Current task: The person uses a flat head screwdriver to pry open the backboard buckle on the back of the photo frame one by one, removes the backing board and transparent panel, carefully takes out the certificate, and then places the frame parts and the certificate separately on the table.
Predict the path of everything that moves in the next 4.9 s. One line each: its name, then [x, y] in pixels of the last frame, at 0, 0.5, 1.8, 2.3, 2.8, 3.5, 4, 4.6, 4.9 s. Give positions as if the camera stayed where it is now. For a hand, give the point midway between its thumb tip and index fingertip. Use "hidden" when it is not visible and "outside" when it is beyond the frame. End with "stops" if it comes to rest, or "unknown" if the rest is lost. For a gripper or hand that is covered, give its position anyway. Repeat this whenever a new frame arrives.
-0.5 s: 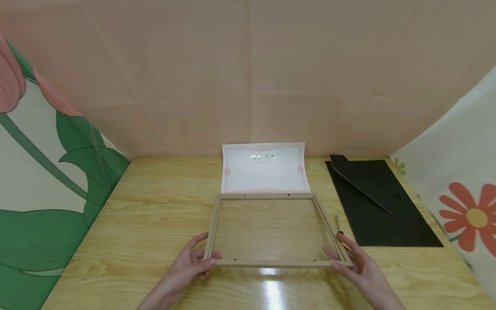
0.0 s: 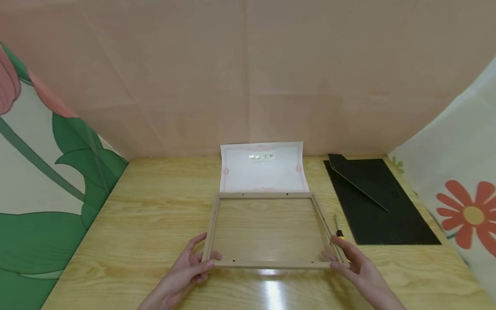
right hand: [339, 248] [336, 250] [266, 249] [250, 254] [252, 252] [249, 255] [248, 249] [254, 244] [262, 240]

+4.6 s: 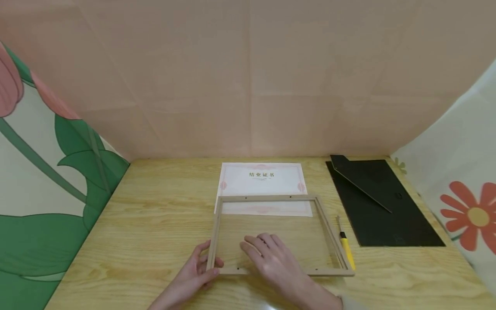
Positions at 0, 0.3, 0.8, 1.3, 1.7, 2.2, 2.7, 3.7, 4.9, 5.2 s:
right hand: [257, 246] [265, 242] [276, 255] [274, 257] [274, 257] [277, 252] [278, 257] [343, 243] stops

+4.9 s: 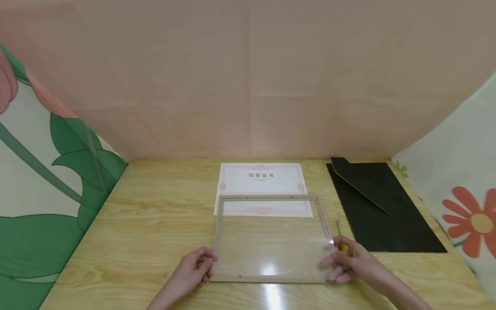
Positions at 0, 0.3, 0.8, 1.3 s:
transparent panel: [274, 237] [275, 236] [280, 227] hidden
right hand: [339, 250] [342, 250] [349, 236] unknown

